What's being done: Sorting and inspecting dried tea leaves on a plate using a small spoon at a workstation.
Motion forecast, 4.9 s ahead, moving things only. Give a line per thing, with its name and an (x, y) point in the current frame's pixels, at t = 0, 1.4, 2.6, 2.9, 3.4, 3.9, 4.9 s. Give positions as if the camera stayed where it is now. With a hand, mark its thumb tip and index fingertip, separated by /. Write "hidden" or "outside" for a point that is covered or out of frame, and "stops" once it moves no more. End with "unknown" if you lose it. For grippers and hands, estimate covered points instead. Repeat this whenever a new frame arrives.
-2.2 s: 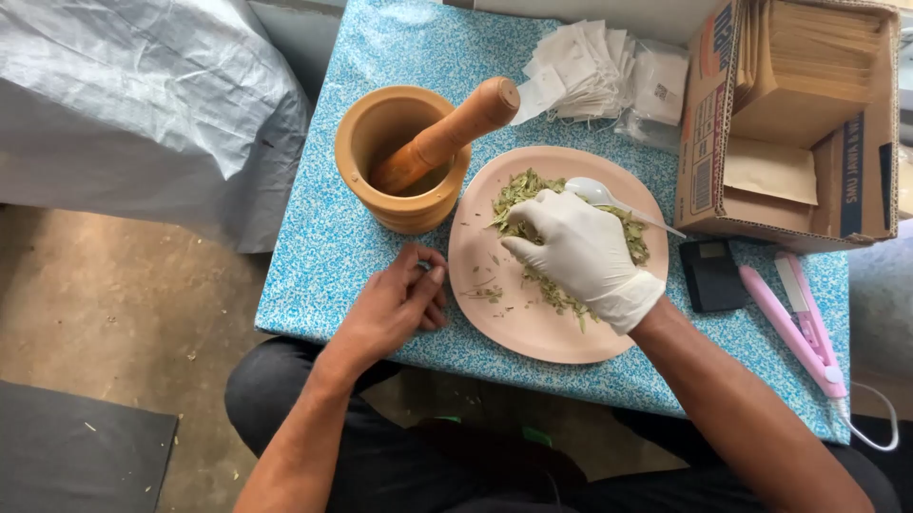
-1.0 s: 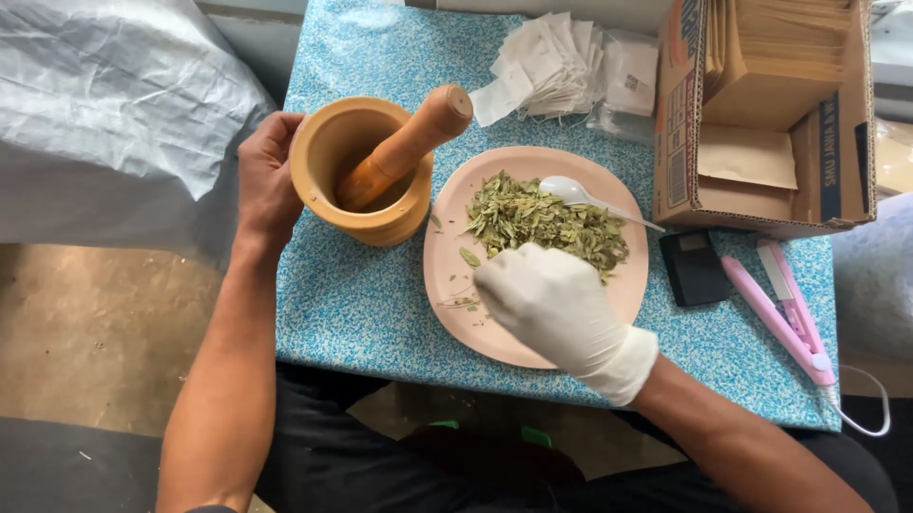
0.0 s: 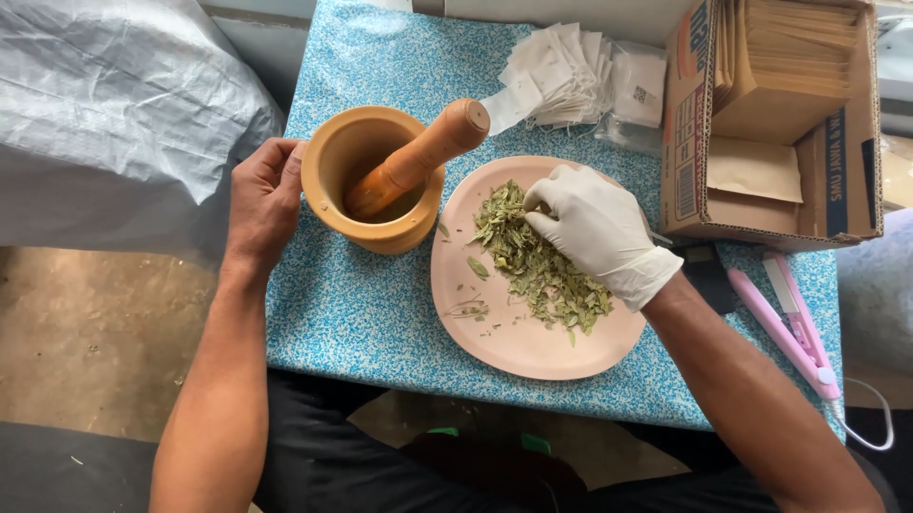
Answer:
pile of dried green tea leaves: (539, 254) (553, 267) (553, 267) (553, 267) (553, 267) (533, 261) (546, 257)
left hand: (305, 142)/(323, 151) (313, 157)/(331, 164) (315, 161)/(332, 166) stops
right hand: (529, 214)/(534, 211) (577, 208)/(571, 200) (495, 241)/(481, 235) (473, 248)/(445, 230) (573, 197)/(565, 183) (523, 249)/(516, 233) (568, 264)/(571, 269)

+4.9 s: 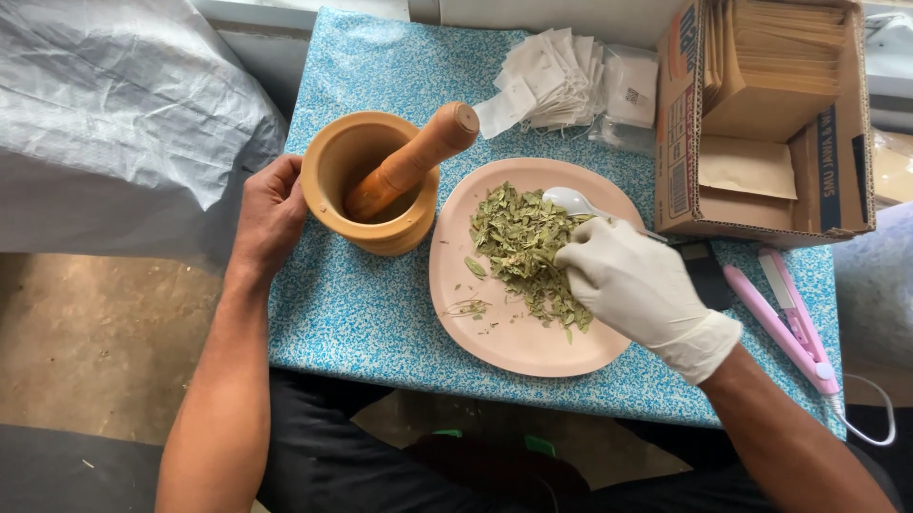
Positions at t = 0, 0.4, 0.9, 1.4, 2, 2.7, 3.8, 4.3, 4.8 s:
pile of dried green tea leaves: (534, 252) (524, 248) (530, 254) (523, 254) (542, 250) (542, 250) (542, 250) (552, 253) (551, 248)
right hand: (564, 263)/(568, 268) (519, 272)/(524, 268) (533, 239)/(540, 236) (530, 244)/(536, 241) (507, 263)/(507, 260) (606, 255)/(598, 245) (625, 254)/(608, 251) (574, 284)/(601, 278) (591, 272)/(598, 271)

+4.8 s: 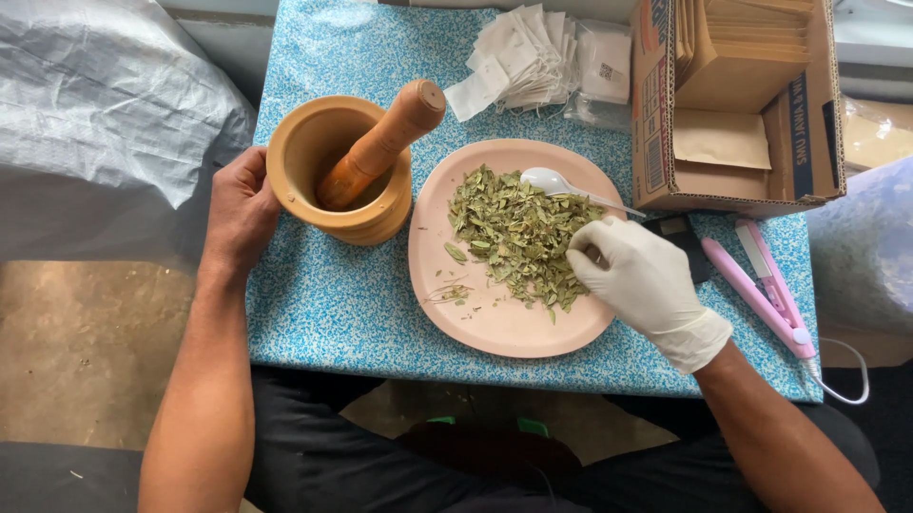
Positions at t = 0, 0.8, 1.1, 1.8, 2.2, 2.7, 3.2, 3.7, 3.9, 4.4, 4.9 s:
small white plastic spoon: (571, 190) (571, 190) (571, 190) (571, 190) (563, 194) (562, 203) (551, 259) (582, 256) (603, 250) (577, 218) (596, 257)
right hand: (571, 251)/(577, 251) (455, 283)/(455, 269) (543, 264)/(551, 211) (592, 198)/(595, 181) (606, 186)/(604, 201) (583, 210)/(615, 219) (614, 255)/(609, 271) (630, 266)/(599, 246) (650, 255)/(627, 241) (597, 229)/(591, 215) (628, 272)/(608, 252)

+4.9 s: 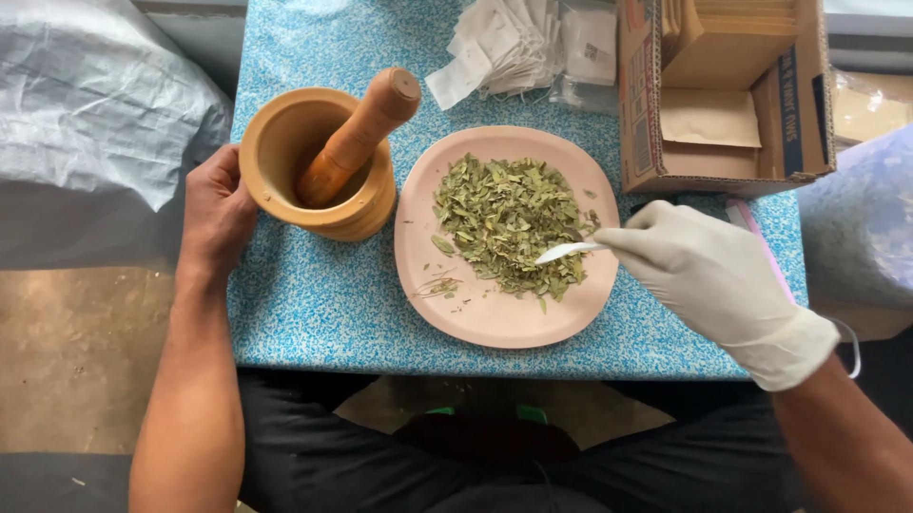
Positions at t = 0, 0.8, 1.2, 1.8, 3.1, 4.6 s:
small white plastic spoon: (576, 248) (595, 197) (559, 258) (599, 230) (585, 220) (605, 241)
right hand: (620, 255)/(600, 236) (633, 214)/(611, 187) (609, 261)/(573, 253) (645, 242)/(616, 222) (622, 230)/(601, 210) (636, 247)/(609, 232)

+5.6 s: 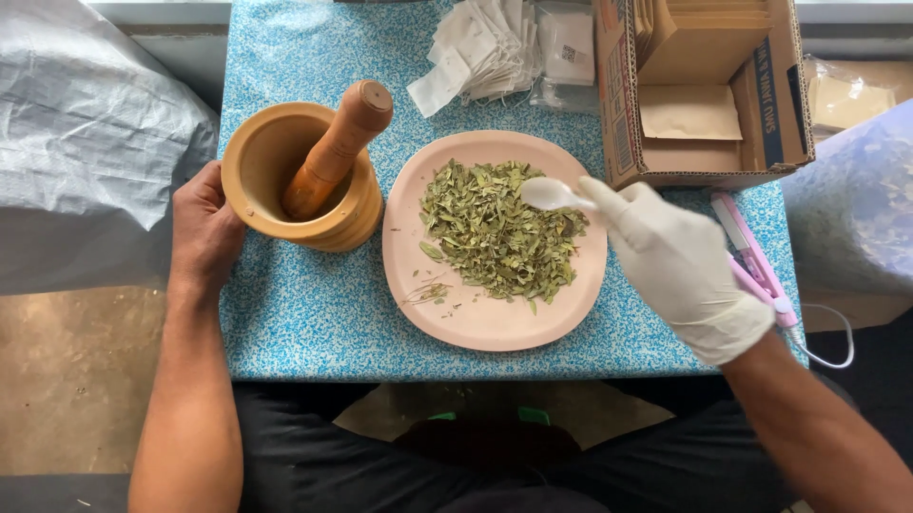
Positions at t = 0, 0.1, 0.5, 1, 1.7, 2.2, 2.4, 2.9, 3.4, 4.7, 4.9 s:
small white plastic spoon: (565, 198) (556, 196) (540, 187) (526, 190) (497, 204) stops
pile of dried green tea leaves: (501, 228) (503, 229) (501, 230) (498, 229) (491, 230) (469, 229) (469, 229) (469, 229) (488, 229) (478, 227) (478, 227)
right hand: (613, 213)/(586, 186) (601, 214)/(576, 191) (607, 188)/(578, 159) (566, 199)/(564, 192) (520, 215)/(524, 215) (512, 225)/(515, 223) (472, 271)/(477, 265) (502, 252)/(504, 248) (546, 262)/(538, 244) (554, 216)/(567, 229) (546, 225)/(551, 226)

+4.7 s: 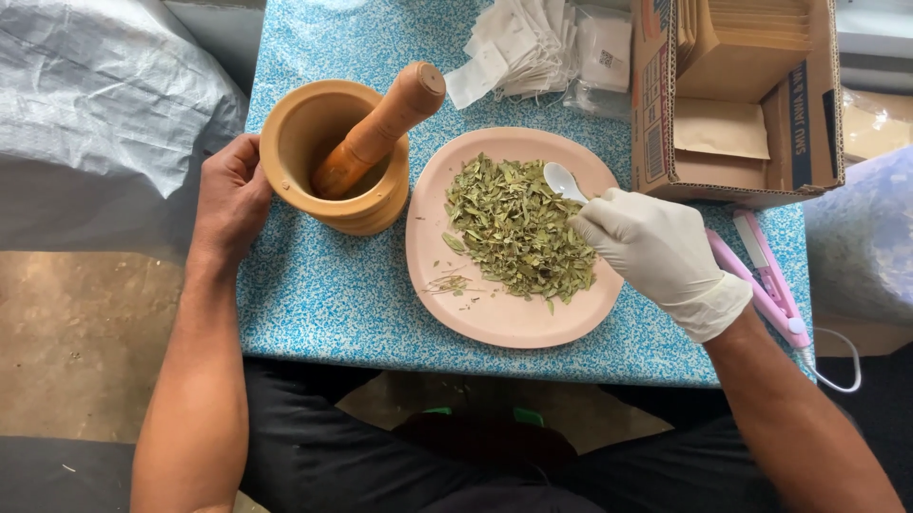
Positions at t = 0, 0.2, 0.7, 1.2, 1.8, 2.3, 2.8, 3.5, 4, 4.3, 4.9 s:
pile of dried green tea leaves: (519, 228) (519, 228) (519, 228) (519, 228) (504, 215) (497, 215) (496, 226) (505, 230) stops
right hand: (579, 218)/(590, 232) (571, 226)/(576, 228) (470, 281)/(475, 283) (471, 262)/(465, 263) (511, 273)/(501, 262) (494, 244)/(478, 227) (527, 216)/(499, 206) (502, 190)/(484, 165) (538, 220)/(513, 210) (501, 214)/(474, 205) (525, 195)/(476, 202)

